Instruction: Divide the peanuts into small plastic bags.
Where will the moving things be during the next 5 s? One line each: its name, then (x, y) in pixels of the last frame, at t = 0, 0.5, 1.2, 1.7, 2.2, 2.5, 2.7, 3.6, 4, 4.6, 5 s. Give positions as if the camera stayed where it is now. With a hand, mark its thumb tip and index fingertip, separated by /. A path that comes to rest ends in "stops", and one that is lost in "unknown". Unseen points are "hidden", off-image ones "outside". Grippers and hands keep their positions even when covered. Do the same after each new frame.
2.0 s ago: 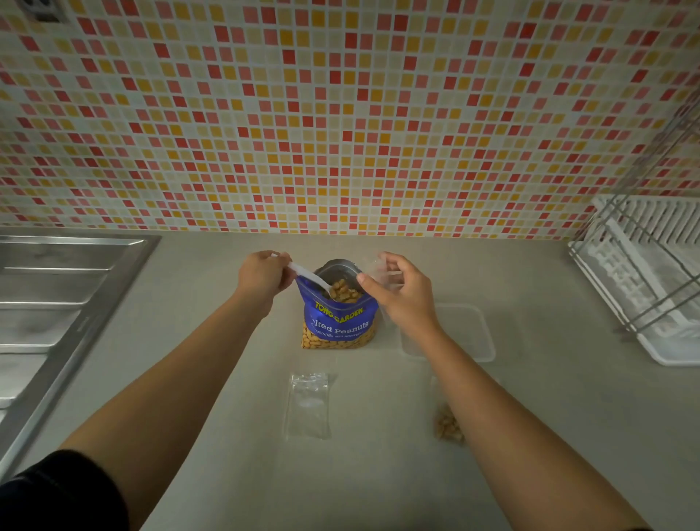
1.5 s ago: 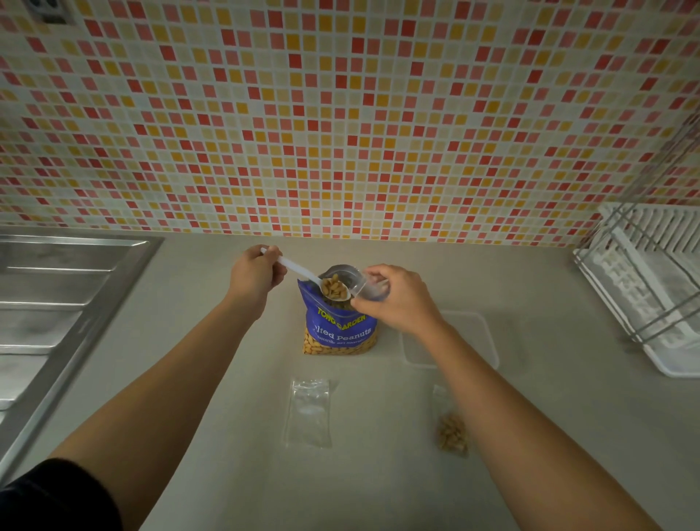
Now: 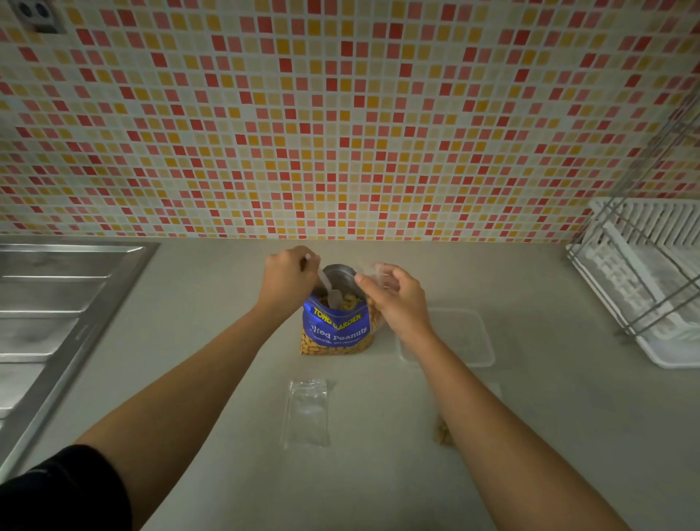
white plastic spoon: (326, 282) (321, 284) (299, 269) (323, 237) (302, 257) (317, 289) stops
small clear zip bag: (380, 291) (376, 291) (368, 286) (348, 278) (374, 293) (377, 301) (382, 301) (423, 409) (422, 413) stops
left hand: (310, 252)/(312, 259) (300, 265)/(308, 270) (263, 248)/(271, 251) (312, 202)/(316, 215) (273, 226)/(284, 233) (298, 269)/(291, 269) (303, 259)/(298, 253) (410, 419)/(410, 392) (409, 418)/(410, 393) (361, 403)/(360, 387) (305, 394)/(307, 386)
right hand: (357, 273)/(373, 265) (357, 275)/(373, 266) (347, 297)/(363, 269) (330, 282)/(350, 259) (356, 272)/(377, 275) (363, 270)/(386, 279) (369, 267)/(392, 277) (431, 387)/(430, 385) (432, 394)/(437, 384) (406, 392)/(401, 384) (341, 425)/(347, 402)

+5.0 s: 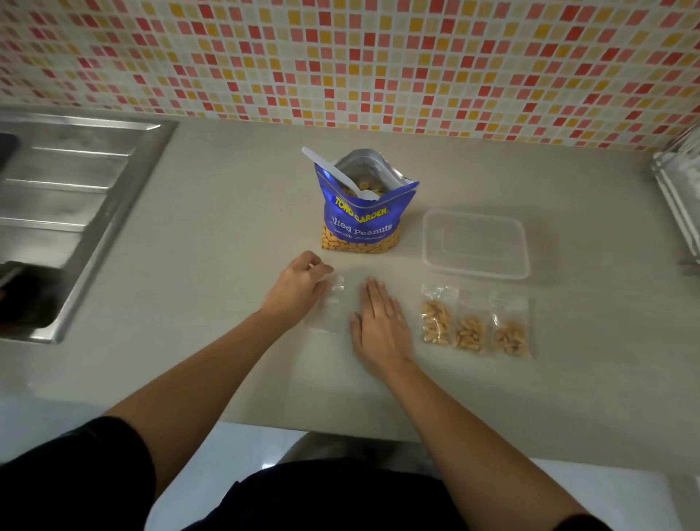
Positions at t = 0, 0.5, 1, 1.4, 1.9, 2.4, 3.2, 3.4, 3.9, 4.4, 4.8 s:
white plastic spoon: (340, 175) (340, 175) (340, 175) (340, 175) (340, 175) (340, 175) (357, 170) (359, 159) (338, 176) (338, 169) (319, 151)
small clear zip bag: (329, 301) (328, 299) (343, 258) (376, 193) (386, 170) (385, 159) (404, 157) (402, 163) (412, 178) (410, 163) (399, 173)
left hand: (322, 285)/(325, 278) (322, 286)/(321, 288) (335, 241)/(345, 244) (350, 174)/(358, 173) (349, 149)/(360, 141) (358, 145)/(354, 114) (348, 147)/(343, 151) (344, 121)/(347, 128) (326, 145)/(329, 160) (303, 135)/(309, 146) (281, 113)/(287, 120)
right hand: (356, 317)/(364, 298) (355, 314)/(365, 283) (343, 281)/(354, 268) (391, 213)/(397, 178) (409, 184)/(419, 146) (358, 179)/(395, 117) (381, 155)/(408, 134) (382, 163)/(406, 147) (386, 167)/(410, 152) (388, 165)/(410, 142) (379, 187)/(397, 148)

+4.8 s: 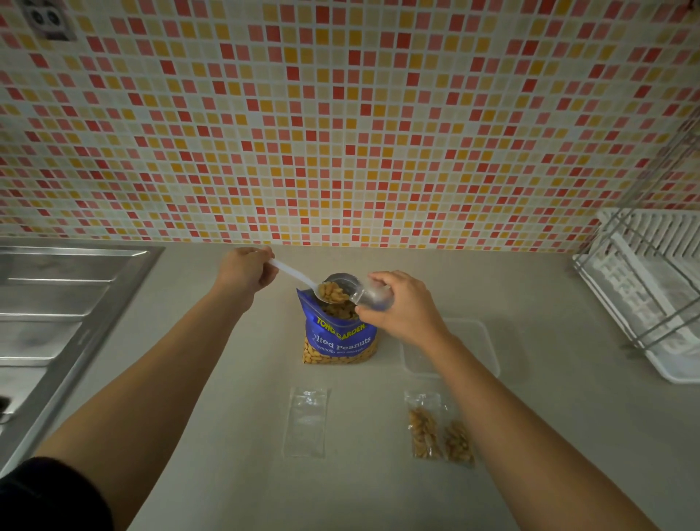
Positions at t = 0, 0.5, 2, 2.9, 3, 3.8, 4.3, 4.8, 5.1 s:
white plastic spoon: (301, 277) (317, 249) (329, 295) (301, 262) (307, 254) (314, 275) (321, 303) stops
small clear zip bag: (373, 297) (356, 288) (384, 303) (370, 297) (364, 293) (381, 296) (383, 313) (384, 390) (397, 424)
left hand: (268, 249)/(272, 254) (295, 210)/(301, 222) (309, 270)/(312, 275) (262, 231)/(273, 240) (268, 221)/(279, 231) (293, 237)/(297, 246) (325, 299)/(326, 292) (375, 402)/(378, 401) (386, 441)/(380, 410)
right hand: (357, 308)/(368, 273) (335, 292)/(350, 267) (367, 286)/(380, 275) (354, 306)/(367, 274) (348, 302)/(364, 272) (365, 279)/(388, 273) (369, 288)/(396, 289) (393, 362)/(394, 361) (407, 398)/(407, 394)

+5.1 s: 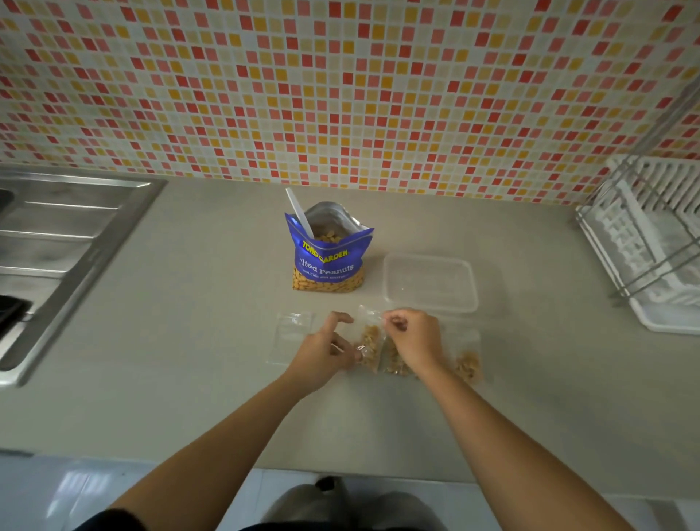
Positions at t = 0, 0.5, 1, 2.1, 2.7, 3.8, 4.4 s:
small clear zip bag: (370, 340) (363, 354) (367, 349) stops
small clear zip bag: (291, 337) (291, 337) (298, 334) (333, 219) (345, 213) (352, 203) (355, 213)
left hand: (360, 356)/(357, 330) (334, 335)/(334, 319) (283, 323)/(295, 309) (310, 208)/(317, 200) (312, 201)/(320, 196) (310, 201)/(304, 195) (323, 210)/(321, 213)
right hand: (383, 322)/(384, 319) (370, 334)/(368, 325) (303, 362)/(314, 345) (344, 225)/(361, 203) (373, 221)/(383, 200) (334, 207)/(355, 188) (342, 218)/(358, 205)

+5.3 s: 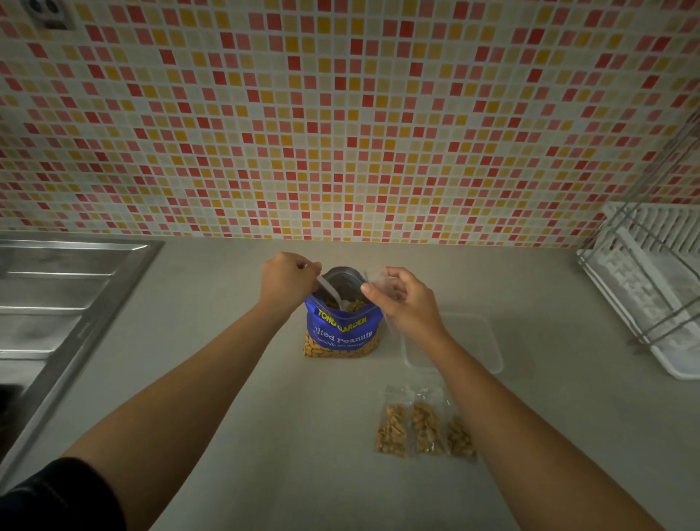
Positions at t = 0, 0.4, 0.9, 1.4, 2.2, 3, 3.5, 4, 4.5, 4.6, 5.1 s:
white plastic spoon: (328, 287) (330, 289) (321, 285) (302, 255) (323, 286) (320, 290) (302, 275) (321, 240) (308, 247) (321, 279) (314, 282)
small clear zip bag: (385, 289) (385, 287) (387, 285) (371, 290) (377, 290) (387, 295) (378, 290) (362, 281) (374, 293) (377, 293) (368, 332)
left hand: (314, 260)/(314, 272) (310, 261)/(313, 271) (286, 260)/(292, 270) (266, 229)/(264, 227) (330, 259)/(326, 261) (290, 261)/(295, 273) (267, 251)/(273, 257) (295, 197)/(301, 211) (285, 214)/(291, 225) (306, 245)/(309, 255) (338, 349)/(338, 326)
right hand: (364, 285)/(378, 271) (366, 284)/(380, 271) (366, 287)/(382, 267) (350, 303)/(366, 271) (356, 292)/(372, 272) (367, 286)/(384, 270) (359, 296)/(378, 266) (342, 288)/(362, 259) (360, 275)/(380, 273) (364, 271)/(383, 276) (352, 320)/(376, 321)

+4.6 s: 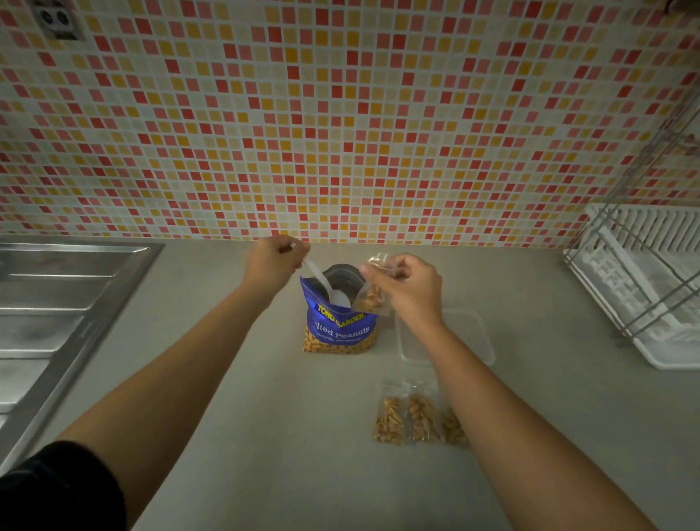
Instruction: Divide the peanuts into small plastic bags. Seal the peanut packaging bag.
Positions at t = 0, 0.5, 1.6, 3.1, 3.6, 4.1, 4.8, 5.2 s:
white plastic spoon: (320, 276) (313, 280) (313, 280) (275, 344) (280, 348) (277, 353) stops
small clear zip bag: (374, 287) (366, 325) (365, 412) (358, 411) stops
left hand: (306, 243)/(309, 253) (337, 340)/(338, 320) (349, 418)/(347, 398) (257, 376)/(261, 369) (266, 370)/(265, 369) (322, 304)/(322, 266) (320, 312)/(312, 299) (314, 302)/(311, 299)
right hand: (362, 266)/(380, 271) (351, 312)/(373, 314) (370, 386)/(375, 374) (382, 286)/(382, 291) (381, 287)/(380, 290) (364, 315)/(367, 289) (374, 307)/(381, 308) (379, 305)/(376, 307)

